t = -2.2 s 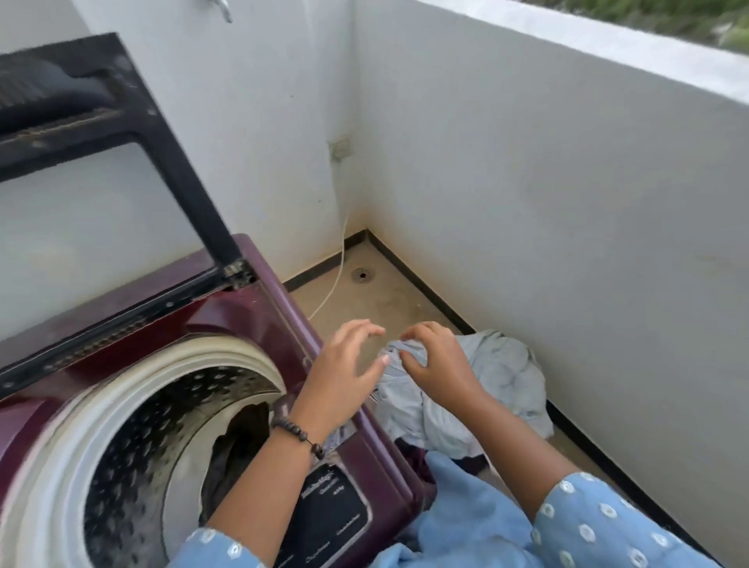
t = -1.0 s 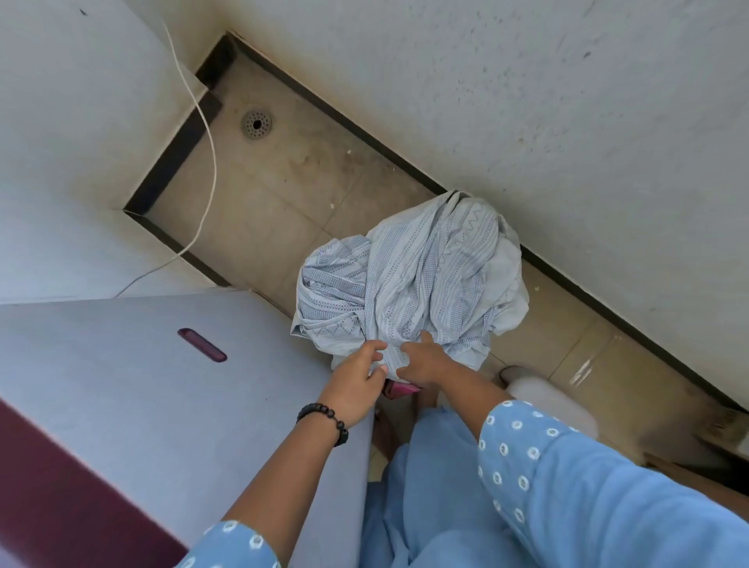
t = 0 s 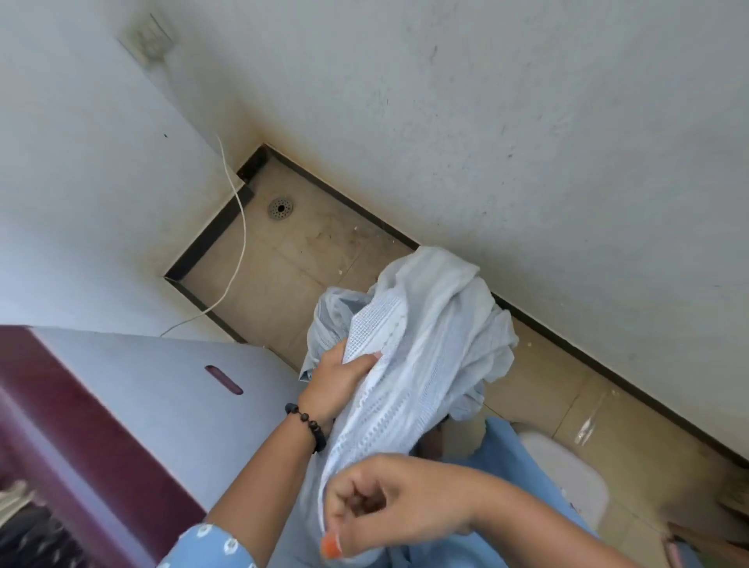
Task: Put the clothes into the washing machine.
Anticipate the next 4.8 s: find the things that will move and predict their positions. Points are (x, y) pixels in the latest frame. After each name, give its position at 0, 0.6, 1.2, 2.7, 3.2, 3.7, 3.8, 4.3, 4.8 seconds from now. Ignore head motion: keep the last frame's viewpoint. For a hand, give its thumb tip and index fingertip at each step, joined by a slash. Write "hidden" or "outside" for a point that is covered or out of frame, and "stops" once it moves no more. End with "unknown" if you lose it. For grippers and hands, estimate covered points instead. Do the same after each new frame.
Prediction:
light grey patterned bedsheet: (412, 357) (425, 392) (562, 418) (506, 483) (385, 552) outside (433, 451) outside (424, 451)
left hand: (388, 354)/(385, 344) (534, 553)/(597, 471) (347, 382)/(354, 380) (398, 453)/(407, 413) unknown
right hand: (325, 526)/(342, 530) (526, 412)/(491, 432) (747, 443)/(537, 345) unknown

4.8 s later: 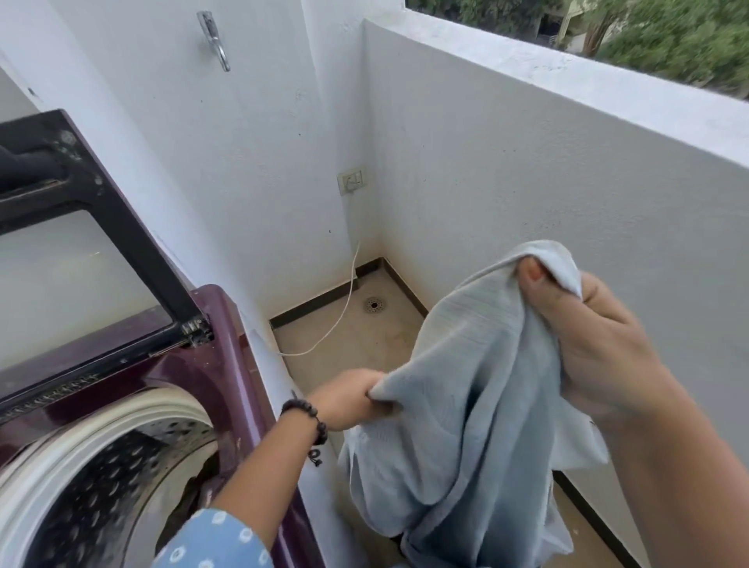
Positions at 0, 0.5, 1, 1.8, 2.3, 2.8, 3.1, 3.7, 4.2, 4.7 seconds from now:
light grey patterned bedsheet: (480, 422) (461, 448) (490, 437) (408, 423) (473, 480) (555, 486) (512, 453) (456, 520) outside outside
left hand: (400, 409)/(404, 398) (470, 324)/(475, 304) (396, 367)/(389, 399) unknown
right hand: (545, 281)/(516, 315) (449, 360)/(431, 325) (507, 333)/(503, 329) (421, 402)/(425, 399) (497, 358)/(498, 363) unknown

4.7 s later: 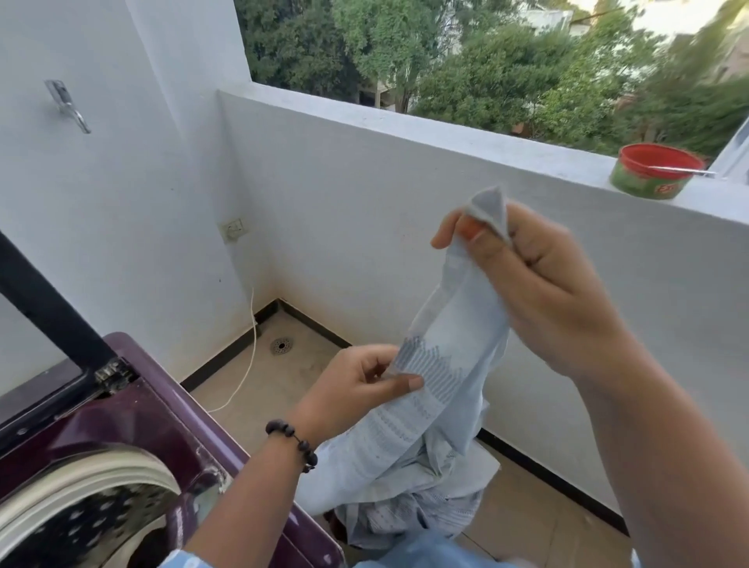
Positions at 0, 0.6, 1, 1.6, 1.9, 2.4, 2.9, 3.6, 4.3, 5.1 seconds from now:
light grey patterned bedsheet: (427, 404) (391, 410) (376, 403) (382, 388) (378, 419) (411, 366) (358, 419) (387, 362) (385, 393) (346, 414)
left hand: (422, 372)/(420, 371) (373, 283)/(396, 294) (361, 357)/(363, 324) (350, 315)/(364, 320) (362, 302)/(361, 297) (355, 384)/(360, 395) (342, 279)/(352, 273) (300, 332)/(313, 349) (372, 382)/(370, 385) (337, 292)/(333, 277)
right hand: (463, 220)/(436, 248) (383, 286)/(366, 252) (366, 283)/(364, 299) (406, 255)/(383, 222) (349, 337)/(344, 319) (419, 208)/(405, 202) (316, 329)/(313, 312) (397, 211)/(403, 207) (335, 267)/(346, 273) (324, 316)/(318, 293)

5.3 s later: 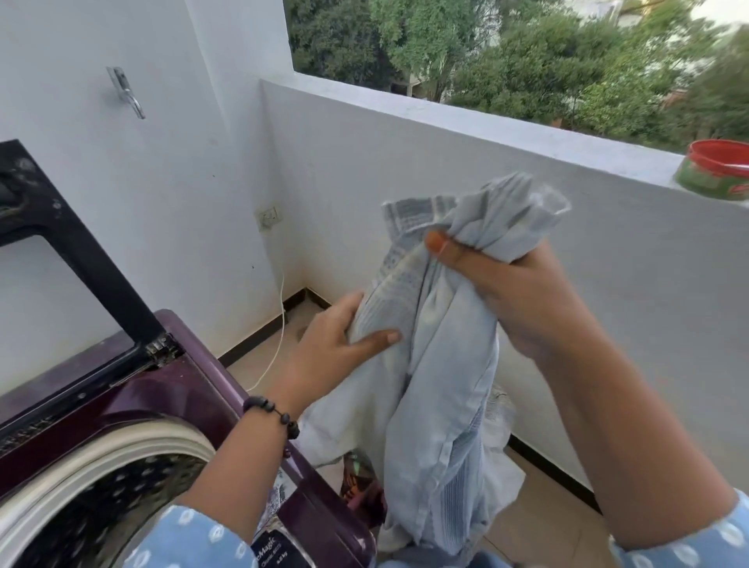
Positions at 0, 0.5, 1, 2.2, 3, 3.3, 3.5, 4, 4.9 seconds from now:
light grey patterned bedsheet: (433, 381) (421, 403) (445, 396) (470, 409) (484, 311) (507, 275) (525, 270) (486, 236) (545, 269)
left hand: (401, 333)/(394, 304) (403, 283)/(416, 270) (412, 338)/(407, 289) (486, 380)/(450, 258) (461, 204)/(438, 198) (495, 178)/(386, 56) (496, 260)/(499, 114) (434, 120)/(413, 99) (505, 241)/(500, 135)
right hand: (435, 245)/(430, 230) (400, 301)/(392, 275) (442, 269)/(443, 251) (415, 320)/(415, 291) (459, 302)/(453, 284) (488, 238)/(507, 240) (475, 225)/(484, 213) (509, 251)/(477, 168) (495, 233)/(486, 170)

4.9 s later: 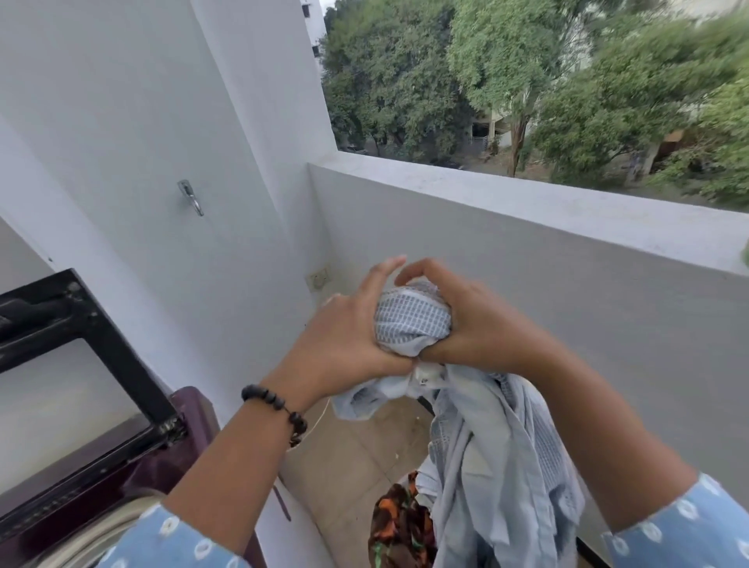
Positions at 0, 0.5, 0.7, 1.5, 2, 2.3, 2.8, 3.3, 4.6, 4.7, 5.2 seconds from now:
light grey patterned bedsheet: (462, 398) (413, 353) (414, 350) (420, 370) (413, 304) (374, 317) (389, 312) (432, 358) (426, 378) (430, 371) (398, 316)
left hand: (422, 360)/(410, 249) (352, 260)/(345, 249) (363, 283)/(367, 280) (398, 345)/(371, 257) (322, 269)/(322, 254) (296, 255)/(285, 248) (334, 276)/(312, 263) (434, 351)/(396, 211) (416, 365)/(387, 236) (409, 343)/(389, 259) (321, 265)/(334, 260)
right hand: (407, 353)/(396, 286) (398, 362)/(412, 272) (405, 339)/(411, 284) (415, 359)/(403, 273) (449, 291)/(438, 270) (387, 314)/(385, 280) (387, 322)/(406, 276) (407, 333)/(386, 257) (404, 333)/(387, 287) (405, 328)/(393, 270) (423, 344)/(417, 293)

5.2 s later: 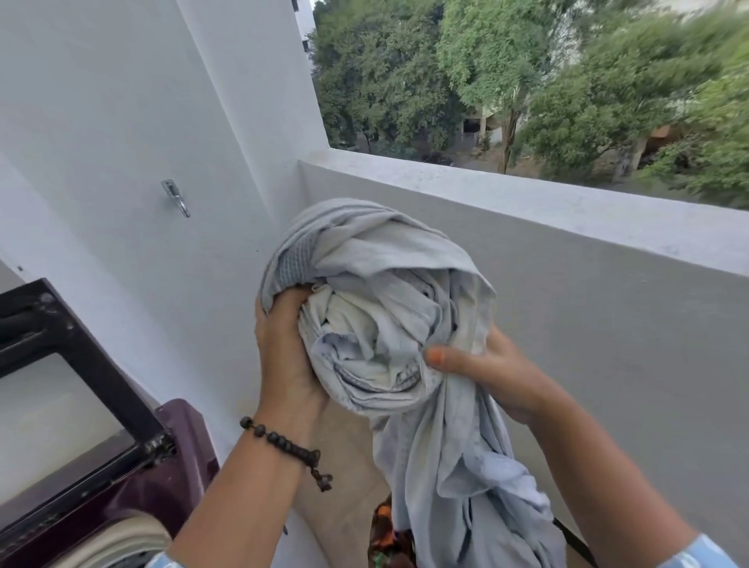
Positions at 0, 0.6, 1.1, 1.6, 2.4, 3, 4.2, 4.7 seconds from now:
light grey patterned bedsheet: (398, 340) (429, 447) (406, 398) (420, 391) (393, 360) (439, 379) (383, 332) (415, 402)
left hand: (314, 285)/(328, 279) (407, 438)/(397, 277) (357, 332)/(326, 257) (342, 364)/(355, 299) (304, 293)/(300, 260) (360, 395)/(290, 261) (309, 291)/(265, 232) (401, 372)/(374, 256)
right hand: (426, 374)/(417, 311) (418, 403)/(376, 327) (452, 415)/(424, 317) (484, 350)/(481, 325) (469, 398)/(425, 356) (438, 354)/(424, 274) (433, 329)/(432, 270) (400, 329)/(383, 272)

